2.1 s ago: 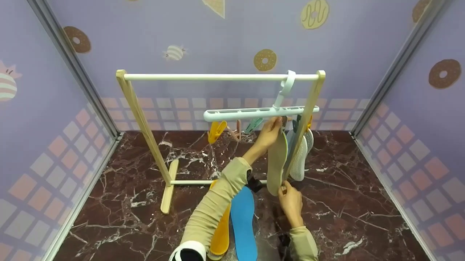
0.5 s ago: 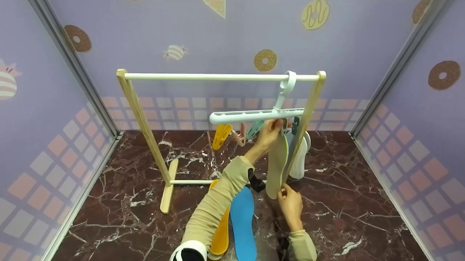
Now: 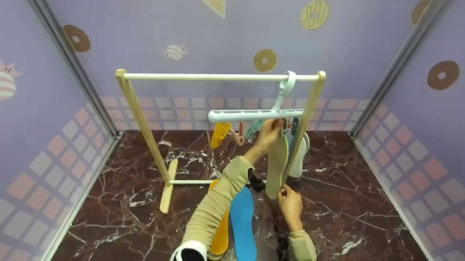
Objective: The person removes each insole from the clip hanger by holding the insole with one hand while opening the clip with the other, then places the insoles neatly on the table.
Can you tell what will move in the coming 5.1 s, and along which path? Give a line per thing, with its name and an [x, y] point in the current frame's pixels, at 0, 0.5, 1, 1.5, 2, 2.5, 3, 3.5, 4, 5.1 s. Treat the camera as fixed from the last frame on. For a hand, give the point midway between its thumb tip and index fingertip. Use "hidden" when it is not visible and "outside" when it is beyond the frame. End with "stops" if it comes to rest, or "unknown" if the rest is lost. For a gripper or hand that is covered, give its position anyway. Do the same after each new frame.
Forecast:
beige insole: [278, 163] [278, 164] [277, 163] [281, 166] [281, 167] [280, 168] [280, 169] [280, 170] [279, 170] [273, 172]
left hand: [284, 116] [284, 118] [283, 117] [280, 115] [280, 114] [281, 115] [279, 111] [274, 109] [269, 112] [262, 115]

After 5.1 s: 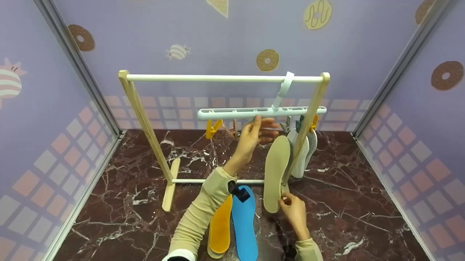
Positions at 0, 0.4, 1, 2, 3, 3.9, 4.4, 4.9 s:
beige insole: [275, 173] [275, 174] [271, 181] [265, 187] [254, 197] [247, 208] [245, 209] [244, 211]
right hand: [277, 195] [275, 196] [272, 200] [268, 204] [259, 211] [255, 216] [253, 219] [253, 222]

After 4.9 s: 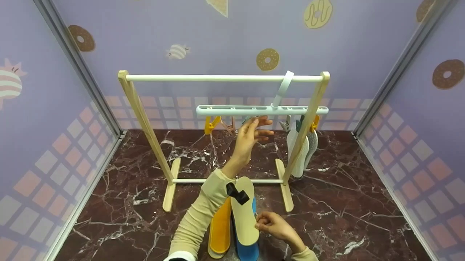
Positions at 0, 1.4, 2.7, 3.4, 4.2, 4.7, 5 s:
beige insole: [244, 211] [245, 218] stops
left hand: [260, 116] [260, 116] [261, 116] [266, 117] [277, 121] [282, 119] [282, 121]
right hand: [254, 222] [255, 231] [256, 233] [269, 222] [293, 186] [303, 164] [303, 161]

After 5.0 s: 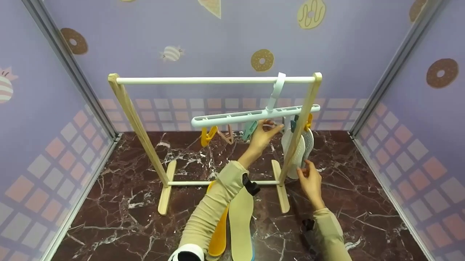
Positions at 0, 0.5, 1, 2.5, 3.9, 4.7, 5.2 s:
light blue clip hanger: [264, 115] [264, 116] [263, 116] [262, 113] [264, 114] [261, 113] [253, 113]
white textured insole: [294, 154] [290, 153] [290, 154] [291, 155] [296, 158] [304, 161] [307, 162]
left hand: [276, 122] [282, 120] [288, 119] [292, 118] [290, 115] [285, 114] [277, 110]
right hand: [299, 161] [295, 161] [295, 160] [294, 163] [297, 167] [305, 170] [309, 173]

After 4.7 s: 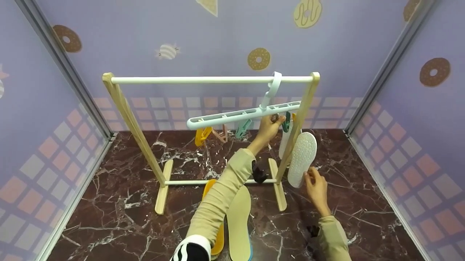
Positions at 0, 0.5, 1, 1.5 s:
light blue clip hanger: [258, 112] [251, 112] [241, 113] [239, 115]
left hand: [282, 113] [275, 109] [264, 107] [260, 106]

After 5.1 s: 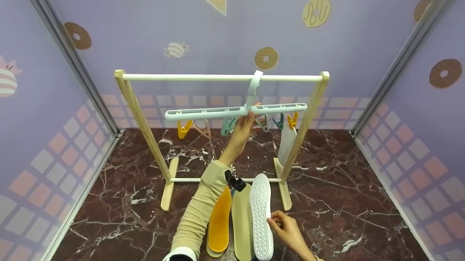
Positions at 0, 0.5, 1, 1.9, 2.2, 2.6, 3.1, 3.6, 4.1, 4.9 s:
white textured insole: [261, 217] [260, 221] [251, 220] [247, 220] stops
left hand: [253, 107] [253, 107] [253, 107] [256, 110] [257, 110] [258, 110] [262, 117] [270, 116] [278, 107] [277, 108]
right hand: [265, 216] [264, 218] [257, 218] [253, 217] unknown

